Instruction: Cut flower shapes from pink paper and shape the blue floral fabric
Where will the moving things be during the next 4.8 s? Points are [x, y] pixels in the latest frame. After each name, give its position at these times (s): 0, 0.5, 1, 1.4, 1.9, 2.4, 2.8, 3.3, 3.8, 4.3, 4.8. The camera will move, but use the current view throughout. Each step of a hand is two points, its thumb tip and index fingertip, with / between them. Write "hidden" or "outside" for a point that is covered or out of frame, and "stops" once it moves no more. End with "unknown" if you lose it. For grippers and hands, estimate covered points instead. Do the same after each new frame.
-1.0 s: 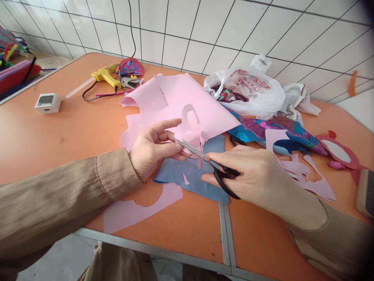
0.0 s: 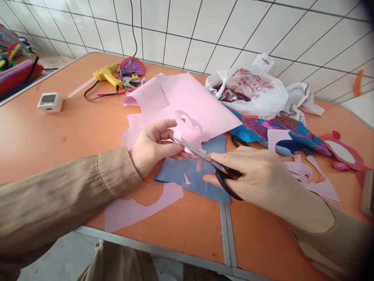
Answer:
black-handled scissors: [213, 163] [213, 164] [213, 163] [216, 162] [213, 162] [212, 164] [212, 163] [213, 162] [212, 162] [211, 163] [241, 161]
left hand: [191, 150]/[182, 124] [191, 150]/[184, 123] [191, 147]/[184, 123] [192, 148]/[184, 122] [192, 148]/[184, 122] [193, 148]/[183, 124] [193, 146]/[183, 123] [192, 146]/[183, 120] [193, 147]/[185, 122] [192, 149]/[188, 123] [184, 142]/[180, 128]
right hand: [205, 169]/[207, 171] [205, 169]/[209, 170] [207, 169]/[212, 170] [211, 167]/[215, 168] [208, 172]/[207, 169] [206, 169]/[208, 171] [205, 169]/[212, 172] [205, 169]/[208, 171] [206, 170]/[212, 172] [207, 174]/[209, 172] [221, 171]/[227, 164]

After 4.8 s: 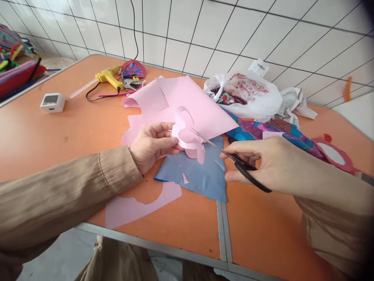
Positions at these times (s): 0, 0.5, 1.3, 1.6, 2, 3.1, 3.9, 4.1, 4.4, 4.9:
pink paper flower cutout: [187, 135] [184, 136] [184, 131] [186, 130] [186, 129] [188, 129] [189, 127] [190, 129] [190, 130] [192, 131]
black-handled scissors: [237, 162] [216, 167] [213, 159] [215, 159] [214, 160] [211, 162] [209, 165] [207, 164] stops
left hand: [183, 143]/[179, 129] [180, 137]/[169, 131] [182, 137]/[174, 125] [184, 140]/[179, 127] [186, 141]/[181, 126] [189, 145]/[182, 130] [191, 149]/[184, 131] [193, 153]/[183, 133] [194, 153]/[183, 135] [193, 156]/[181, 133]
right hand: [218, 170]/[224, 165] [201, 187]/[203, 179] [206, 172]/[218, 169] [209, 170]/[220, 171] [206, 173]/[221, 173] [203, 170]/[224, 176] [199, 174]/[213, 174] [197, 173]/[212, 174] [194, 174]/[212, 174] [194, 175]/[211, 172]

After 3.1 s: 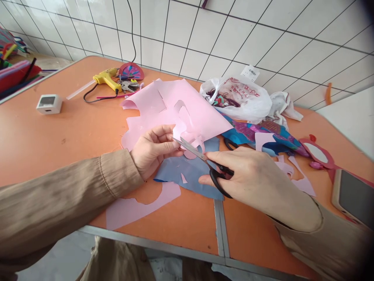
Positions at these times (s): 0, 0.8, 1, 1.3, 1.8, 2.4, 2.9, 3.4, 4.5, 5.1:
pink paper flower cutout: [186, 130] [188, 129] [189, 130] [189, 131] [190, 132] [187, 133] [187, 132] [194, 135] [189, 124] [233, 127]
black-handled scissors: [208, 162] [207, 165] [205, 164] [203, 163] [203, 164] [203, 163] [203, 163] [204, 163] [217, 148] [244, 163]
left hand: [188, 146]/[181, 132] [190, 149]/[183, 132] [192, 153]/[182, 135] [193, 153]/[182, 136] [192, 157]/[180, 134] [192, 154]/[179, 136] [191, 153]/[180, 134] [192, 152]/[184, 132] [186, 122]/[174, 114] [242, 140]/[231, 128]
right hand: [201, 170]/[221, 176] [197, 174]/[211, 174] [195, 173]/[210, 174] [193, 174]/[209, 174] [193, 175]/[209, 172] [192, 176]/[211, 173] [192, 175]/[211, 173] [193, 172]/[208, 171] [218, 157]/[225, 153] [227, 143]/[220, 144]

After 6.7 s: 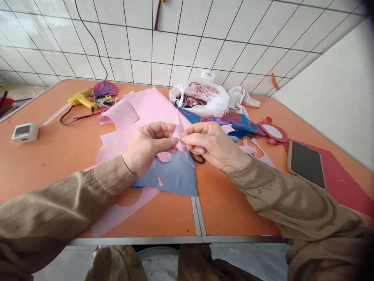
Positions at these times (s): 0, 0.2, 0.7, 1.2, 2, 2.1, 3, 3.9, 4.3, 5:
pink paper flower cutout: [179, 134] [181, 133] [175, 127] [177, 125] [172, 132] [173, 132] [181, 149] [157, 150] [151, 141] [149, 139]
black-handled scissors: [195, 155] [195, 155] [195, 155] [195, 155] [195, 155] [195, 155] [195, 155] [190, 145] stops
left hand: [184, 141]/[175, 130] [180, 135]/[174, 126] [169, 130]/[167, 127] [159, 117]/[160, 124] [164, 123]/[162, 128] [163, 124]/[162, 129] [178, 136]/[170, 143] [148, 138]/[149, 141] [141, 141]/[137, 142] [141, 137]/[135, 139]
right hand: [182, 141]/[184, 143] [188, 131]/[195, 137] [194, 105]/[184, 114] [185, 119]/[186, 125] [203, 91]/[184, 128] [195, 103]/[184, 127] [184, 146]/[185, 142] [201, 146]/[191, 141] [198, 147]/[192, 143] [203, 153]/[196, 150]

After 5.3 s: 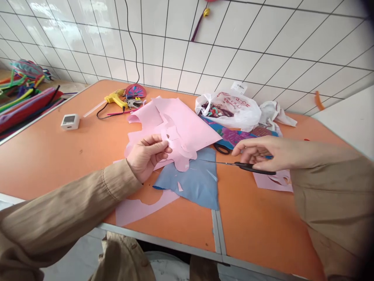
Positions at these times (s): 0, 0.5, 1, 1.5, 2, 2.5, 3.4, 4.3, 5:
pink paper flower cutout: [177, 145] [184, 149] [192, 156] [189, 158] [185, 156] stops
black-handled scissors: [238, 165] [227, 139] [203, 148] [218, 154] [222, 166] [216, 170] [204, 170] stops
left hand: [173, 143]/[165, 142] [182, 151]/[177, 146] [194, 163]/[188, 156] [191, 163]/[187, 166] [187, 156]/[183, 164] [187, 157]/[184, 163] [189, 158]/[188, 167] stops
right hand: [248, 163]/[235, 158] [216, 159]/[215, 144] [190, 167]/[193, 148] [210, 175]/[203, 159] [220, 182]/[207, 172] [210, 184]/[202, 176] [198, 187]/[192, 177] [200, 187]/[197, 177] [201, 188]/[196, 178]

